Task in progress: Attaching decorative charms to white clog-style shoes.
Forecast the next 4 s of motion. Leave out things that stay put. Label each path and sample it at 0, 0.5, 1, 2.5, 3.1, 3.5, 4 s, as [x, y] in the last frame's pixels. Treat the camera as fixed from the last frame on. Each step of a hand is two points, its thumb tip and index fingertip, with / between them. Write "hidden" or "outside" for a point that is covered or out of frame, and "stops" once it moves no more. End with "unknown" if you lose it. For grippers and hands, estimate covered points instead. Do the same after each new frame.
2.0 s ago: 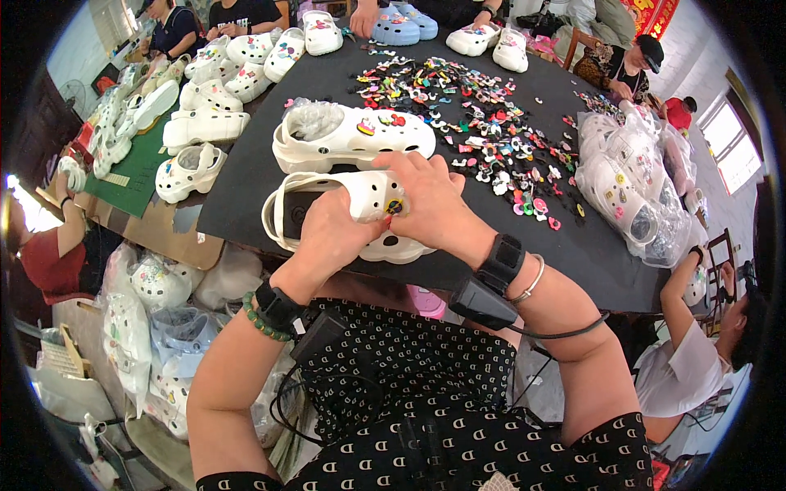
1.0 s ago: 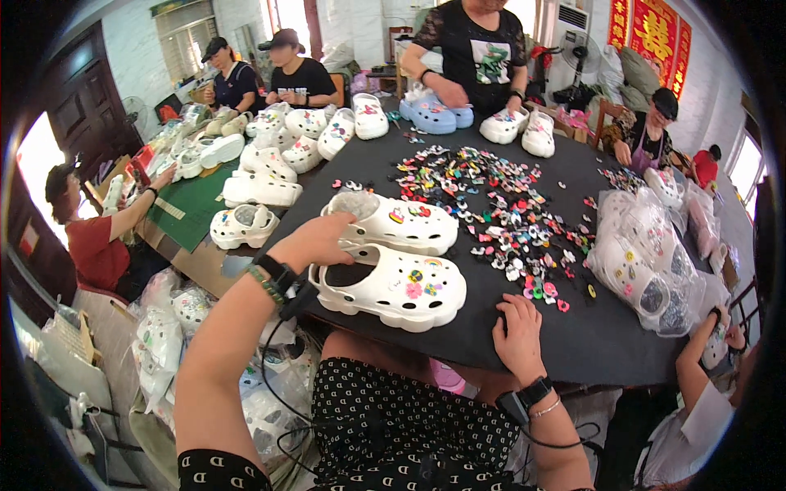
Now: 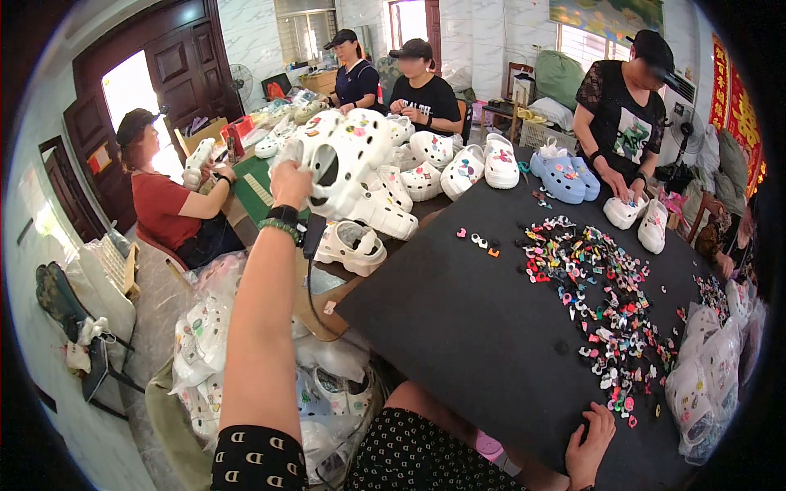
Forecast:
white clog with flower charms: [346, 162] [314, 192] stops
white clog with rainbow charm: [307, 141] [282, 218] stops
white clog with green charms: hidden hidden hidden [207, 337] [232, 289] [441, 328] [487, 406]
white clog with pink and orange charms: hidden hidden hidden hidden [206, 271] [452, 271] [527, 346]
clear plastic shoe bag: hidden hidden hidden [205, 340] [223, 285] [469, 309] [517, 385]
left hand: [313, 173]/[298, 168] [347, 213]/[332, 212] [439, 302]/[437, 274] [215, 320]/[192, 317] [178, 305]/[182, 297] [353, 279]/[365, 266] [440, 356]/[465, 343]
right hand: [582, 433]/[588, 418] [580, 432]/[586, 418] [566, 420]/[576, 405] [589, 417]/[594, 403] [580, 422]/[586, 409] stops

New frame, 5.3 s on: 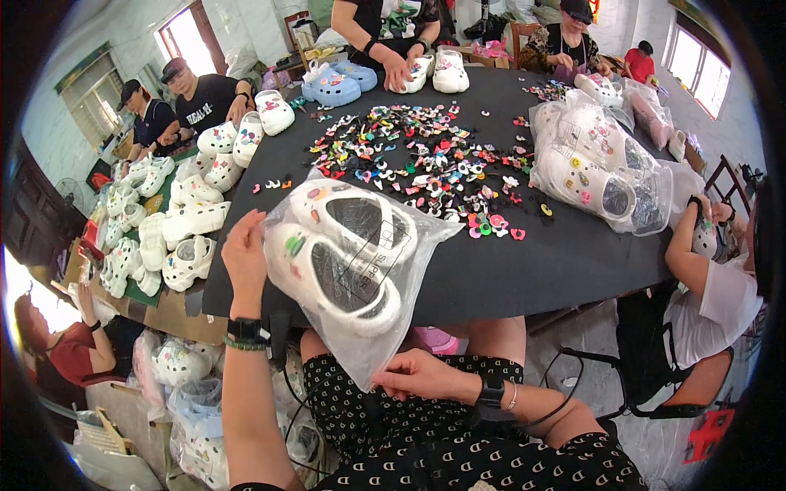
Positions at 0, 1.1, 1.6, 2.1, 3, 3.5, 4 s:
white clog with green charms: [332, 280] [333, 279] [335, 278] [330, 274] [316, 273] [339, 278] [374, 353]
white clog with pink and orange charms: [352, 222] [357, 220] [361, 219] [358, 218] [342, 215] [352, 217] [352, 269]
clear plastic shoe bag: [356, 268] [356, 260] [361, 262] [355, 251] [337, 252] [341, 261] [376, 310]
left hand: [257, 228]/[257, 212] [376, 370]/[378, 379] [365, 364]/[357, 365] [411, 340]/[386, 310] [385, 315]/[380, 308] [283, 299]/[275, 286] [263, 298]/[265, 289]
right hand: [376, 378]/[379, 390] [420, 306]/[422, 317] [477, 224]/[476, 239] [422, 300]/[420, 312] [363, 281]/[357, 249] [376, 256]/[372, 243] [434, 309]/[411, 288]

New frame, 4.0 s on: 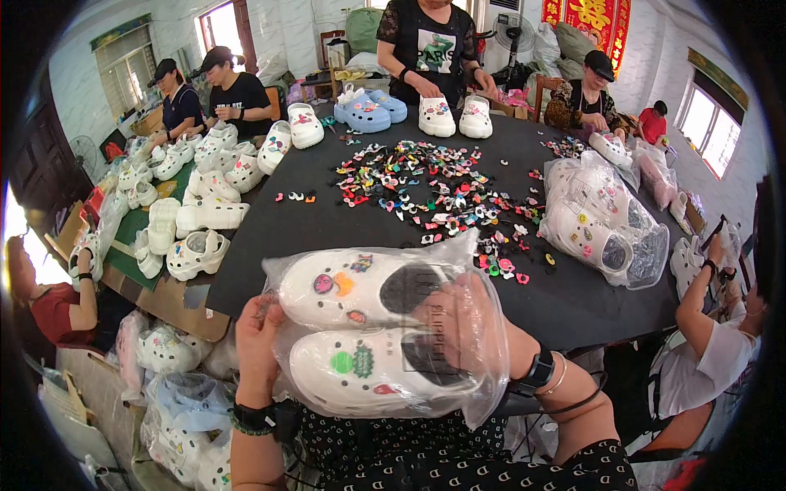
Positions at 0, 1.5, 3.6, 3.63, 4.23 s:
white clog with green charms: [381, 371] [348, 298] [348, 298] [348, 298] [367, 294]
white clog with pink and orange charms: [372, 290] [378, 235] stops
clear plastic shoe bag: [387, 331] [239, 401] [422, 292] [438, 283] [453, 268]
left hand: [275, 304]/[276, 296] [172, 427]/[161, 391] [408, 368]/[396, 327] [406, 366]/[399, 324] [426, 342]/[425, 318]
right hand: [442, 336]/[425, 314] [344, 440]/[309, 369] [438, 334]/[457, 271] [454, 322]/[478, 262] [479, 289]/[484, 239]

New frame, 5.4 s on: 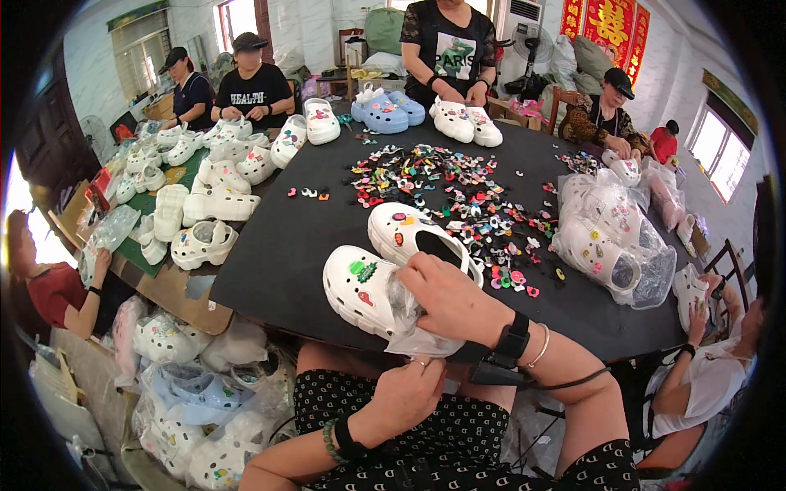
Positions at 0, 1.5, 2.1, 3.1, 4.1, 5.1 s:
white clog with green charms: [383, 301] [376, 299] [368, 289] [292, 244] stops
white clog with pink and orange charms: [421, 241] [421, 241] [417, 255] [366, 290] [362, 289] [370, 297]
clear plastic shoe bag: [411, 322] [401, 312] [378, 299] [276, 249] stops
left hand: [442, 378]/[439, 369] [425, 370]/[419, 350] [388, 360]/[389, 345] [303, 293]/[302, 280] [366, 248]/[373, 263] [375, 287]/[378, 284]
right hand: [420, 314]/[402, 278] [401, 299]/[386, 261] [439, 313]/[438, 300] [329, 341]/[318, 301] [415, 353]/[411, 344] [458, 271]/[466, 254]

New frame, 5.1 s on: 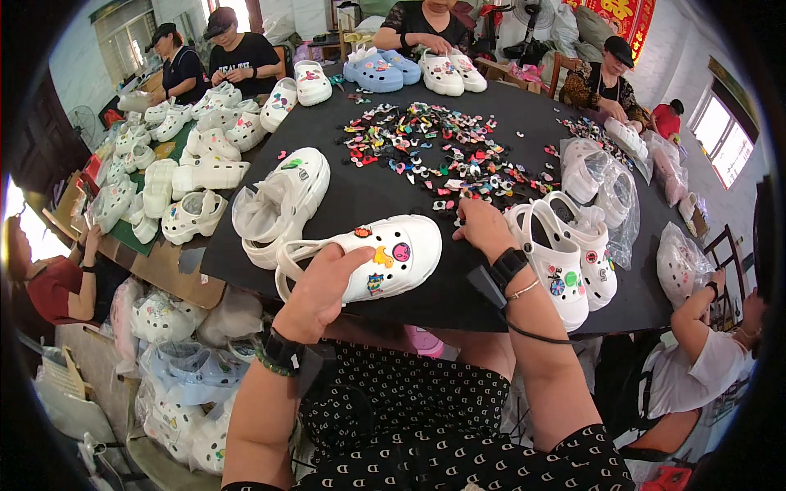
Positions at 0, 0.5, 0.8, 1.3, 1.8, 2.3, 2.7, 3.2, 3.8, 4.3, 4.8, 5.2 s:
white clog with green charms: [282, 206] [282, 206] [282, 206] [282, 206] [282, 206] [282, 206] [282, 206] [282, 206] [282, 206] [282, 206] [282, 206] [291, 182]
white clog with pink and orange charms: [366, 260] [366, 261] [365, 263] [362, 266] [364, 270] [362, 273] [362, 274] [362, 274] [361, 271] [356, 267] [321, 276] [283, 251]
clear plastic shoe bag: [264, 211] [264, 211] [264, 211] [264, 211] [264, 211] [264, 211] [264, 211] [264, 211] [264, 211] [264, 211] [264, 211] [246, 176]
small pink shoe charm: hidden hidden [445, 210] [400, 246] [405, 253] hidden hidden hidden [406, 259] [399, 249] [358, 250] [310, 227]
left hand: [370, 249]/[374, 246] [372, 249]/[379, 246] [372, 254]/[379, 252] [374, 263]/[379, 261] [383, 277]/[389, 259] [385, 283]/[389, 256] [386, 285]/[388, 256] [386, 283]/[390, 255] [385, 277]/[389, 255] [387, 265]/[389, 252] [330, 239]/[304, 238] [289, 180]/[259, 187]
right hand: [458, 233]/[466, 215] [465, 222]/[470, 217] [448, 209]/[455, 205] [407, 244]/[408, 238] [411, 246]/[408, 225] [409, 263]/[400, 228] [408, 270]/[397, 226] [410, 262]/[396, 225] [418, 263]/[402, 234] [412, 253]/[400, 225] [367, 311]/[352, 236] [313, 286]/[315, 217]

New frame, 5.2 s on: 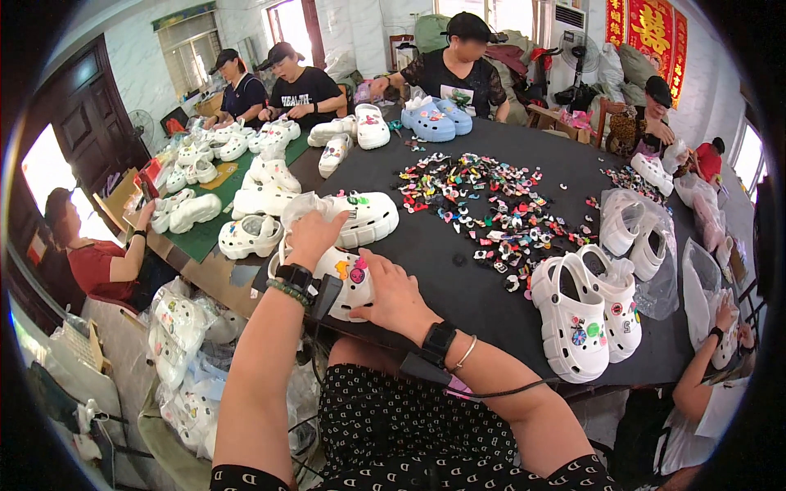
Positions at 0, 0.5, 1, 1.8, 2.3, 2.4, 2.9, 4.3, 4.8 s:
white clog with green charms: [348, 220] [434, 253] [426, 254] [420, 253] [420, 252] [418, 253] stops
white clog with pink and orange charms: [334, 280] [357, 270] [367, 281] stops
clear plastic shoe bag: [307, 209] [411, 209] [394, 213] [384, 211] stops
small pink shoe charm: [361, 263] [373, 272] [387, 281] stops
small pale shoe charm: hidden hidden hidden hidden hidden hidden [493, 236] [440, 266] [439, 265]
left hand: [346, 217]/[318, 220] [401, 238]/[391, 233] [415, 240]/[391, 235] [409, 242]/[387, 225] [407, 245]/[384, 225] [407, 245]/[384, 224] [411, 245]/[387, 226] [414, 246]/[391, 232] [415, 247]/[398, 233]
right hand: [357, 315]/[367, 254] [377, 325]/[390, 275] [455, 324]/[458, 311] [505, 281]/[512, 275] [488, 252]/[494, 245] [482, 254]/[489, 248] [494, 243]/[498, 240] [443, 269]/[431, 226] [442, 268]/[440, 224]

